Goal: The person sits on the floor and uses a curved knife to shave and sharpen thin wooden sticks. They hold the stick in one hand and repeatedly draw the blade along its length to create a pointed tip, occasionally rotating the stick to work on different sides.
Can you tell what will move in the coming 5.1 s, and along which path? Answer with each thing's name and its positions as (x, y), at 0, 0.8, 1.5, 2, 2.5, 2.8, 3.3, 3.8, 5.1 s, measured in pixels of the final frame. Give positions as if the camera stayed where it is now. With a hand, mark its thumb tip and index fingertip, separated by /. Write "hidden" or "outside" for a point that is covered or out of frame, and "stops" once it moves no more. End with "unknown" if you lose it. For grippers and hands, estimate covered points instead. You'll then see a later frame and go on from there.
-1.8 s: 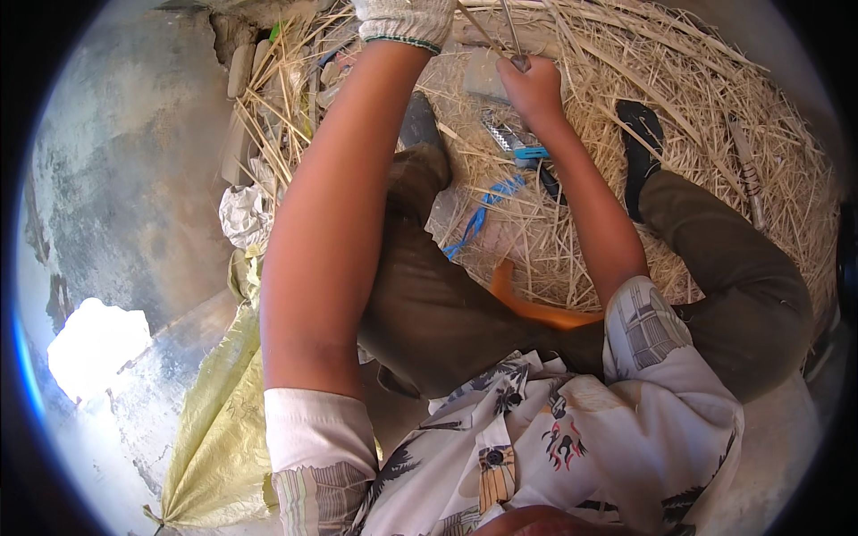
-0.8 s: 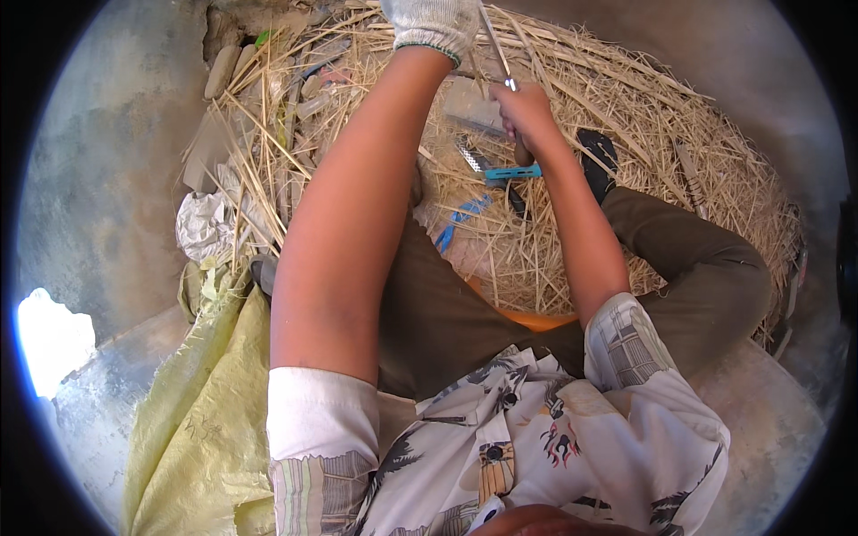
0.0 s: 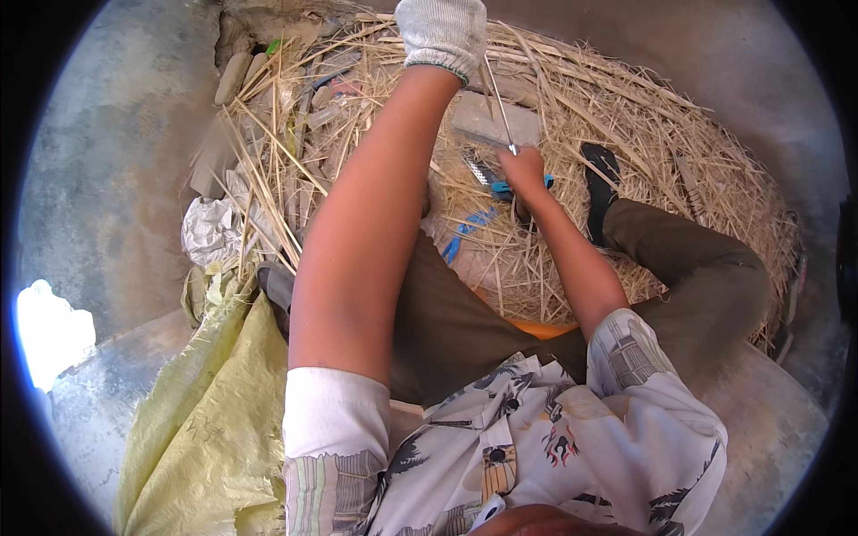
long knife with curved wooden handle: (508, 133) (511, 117) (541, 115) (517, 119) (516, 125) (514, 115) (519, 115) (515, 128) (532, 124)
thin wooden stick: (483, 78) (483, 68) (484, 65) (485, 56) (493, 64) (483, 60) (477, 58) (478, 58) (491, 62)
right hand: (499, 149)/(506, 164) (505, 135)/(509, 152) (522, 132)/(525, 144) (498, 140)/(503, 150) (497, 144)/(499, 161) (497, 135)/(498, 150) (496, 137)/(501, 152) (504, 146)/(509, 160) (511, 144)/(514, 156)

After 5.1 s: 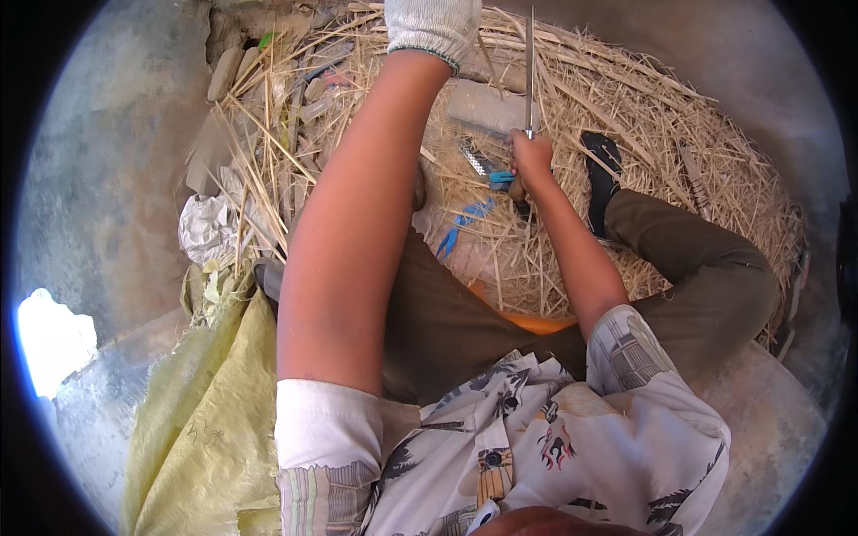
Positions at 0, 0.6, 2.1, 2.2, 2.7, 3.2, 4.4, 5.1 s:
long knife with curved wooden handle: (530, 114) (515, 97) (516, 110) (521, 105) (513, 114) (513, 127) stops
right hand: (509, 135)/(512, 147) (501, 138)/(519, 146) (497, 139)/(508, 144) (504, 127)/(513, 137) (499, 140)/(506, 149) (500, 155)/(506, 161) (504, 136)/(506, 149) (503, 151)/(509, 164)

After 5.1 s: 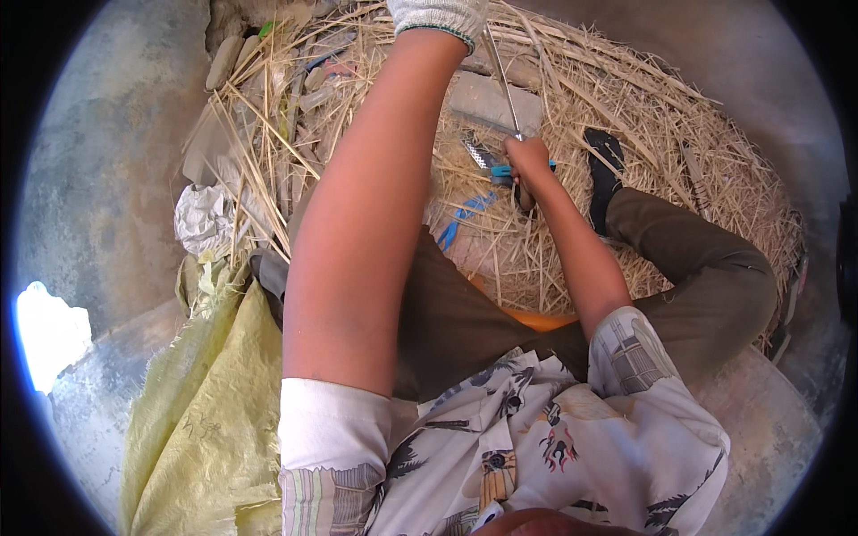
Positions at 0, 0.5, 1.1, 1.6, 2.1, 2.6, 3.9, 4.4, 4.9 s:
long knife with curved wooden handle: (513, 121) (539, 98) (536, 91) (533, 112) (521, 112) (528, 99) (520, 116) (523, 111) (522, 120)
thin wooden stick: (485, 52) (490, 68) (492, 60) (491, 56) (487, 54) (485, 54) (488, 39) (492, 36) (491, 32)
right hand: (505, 144)/(511, 158) (515, 119)/(519, 134) (506, 109)/(514, 125) (512, 134)/(522, 142) (509, 131)/(511, 146) (512, 118)/(514, 130) (510, 135)/(514, 147) (507, 134)/(512, 142) (514, 142)/(517, 153)

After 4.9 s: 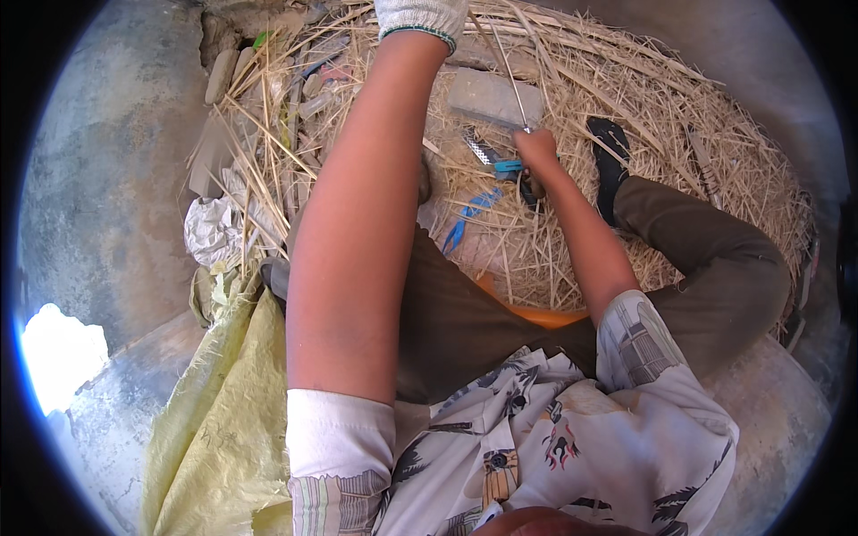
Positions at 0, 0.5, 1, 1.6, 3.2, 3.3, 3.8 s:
thin wooden stick: (479, 28) (479, 30) (476, 31) (479, 22) (489, 45) stops

